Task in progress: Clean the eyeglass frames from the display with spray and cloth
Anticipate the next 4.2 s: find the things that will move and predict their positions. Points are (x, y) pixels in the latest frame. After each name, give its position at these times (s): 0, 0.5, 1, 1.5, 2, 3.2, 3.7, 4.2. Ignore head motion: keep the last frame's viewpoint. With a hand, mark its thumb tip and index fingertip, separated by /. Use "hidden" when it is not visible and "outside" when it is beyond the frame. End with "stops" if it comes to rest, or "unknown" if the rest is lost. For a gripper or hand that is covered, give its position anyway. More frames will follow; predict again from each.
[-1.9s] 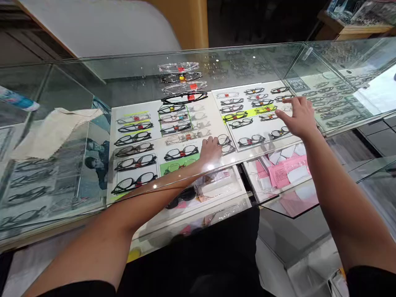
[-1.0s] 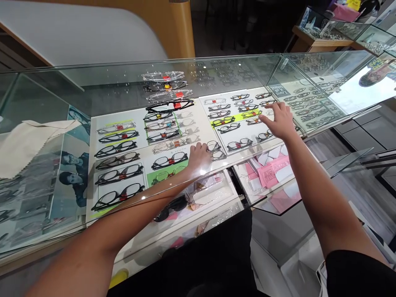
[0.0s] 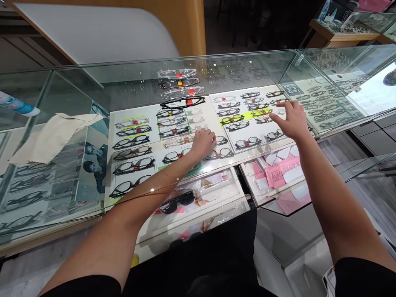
left hand: (214, 141)/(215, 143) (219, 155)/(219, 156) (220, 155)/(218, 156) (219, 155)/(218, 158) (221, 162)/(220, 163) (193, 94)/(180, 91) (187, 104)/(180, 97) (188, 106)/(179, 104)

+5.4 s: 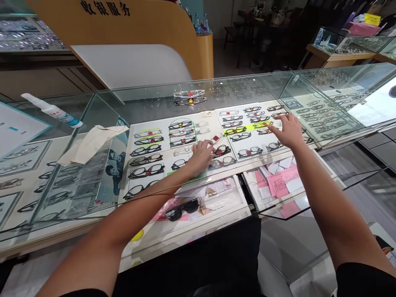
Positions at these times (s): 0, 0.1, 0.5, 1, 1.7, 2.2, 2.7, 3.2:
black eyeglasses with red tag: (218, 151) (217, 147) (216, 140) stops
clear eyeglasses with red tag: (213, 139) (211, 134) (212, 129) stops
left hand: (214, 155)/(215, 154) (212, 148)/(214, 148) (213, 141)/(213, 141) (214, 141)/(213, 142) (217, 138)/(212, 132) (214, 135)/(213, 132) (216, 140)/(216, 143) (216, 139)/(216, 140)

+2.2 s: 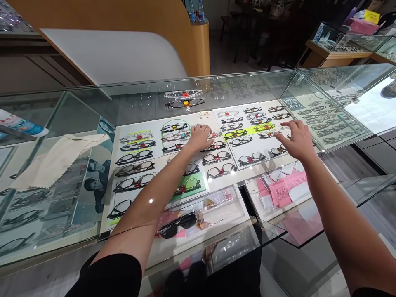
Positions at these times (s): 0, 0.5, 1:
left hand: (213, 140)/(212, 135) (215, 145)/(215, 148) (215, 144)/(215, 145)

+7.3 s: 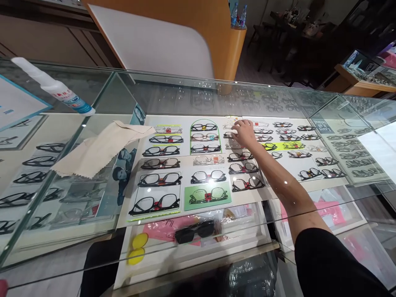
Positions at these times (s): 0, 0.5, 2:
black oval eyeglasses with red tag: (208, 177) (208, 177) outside
thin gray eyeglasses with red tag: (208, 196) (208, 192) (216, 289)
right hand: (231, 133)/(229, 131) (205, 201)/(208, 187) outside

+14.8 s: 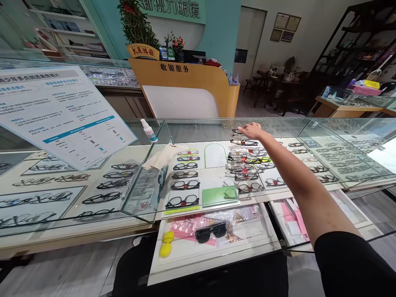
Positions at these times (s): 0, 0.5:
right hand: (236, 127)/(242, 137) (221, 142)/(219, 143)

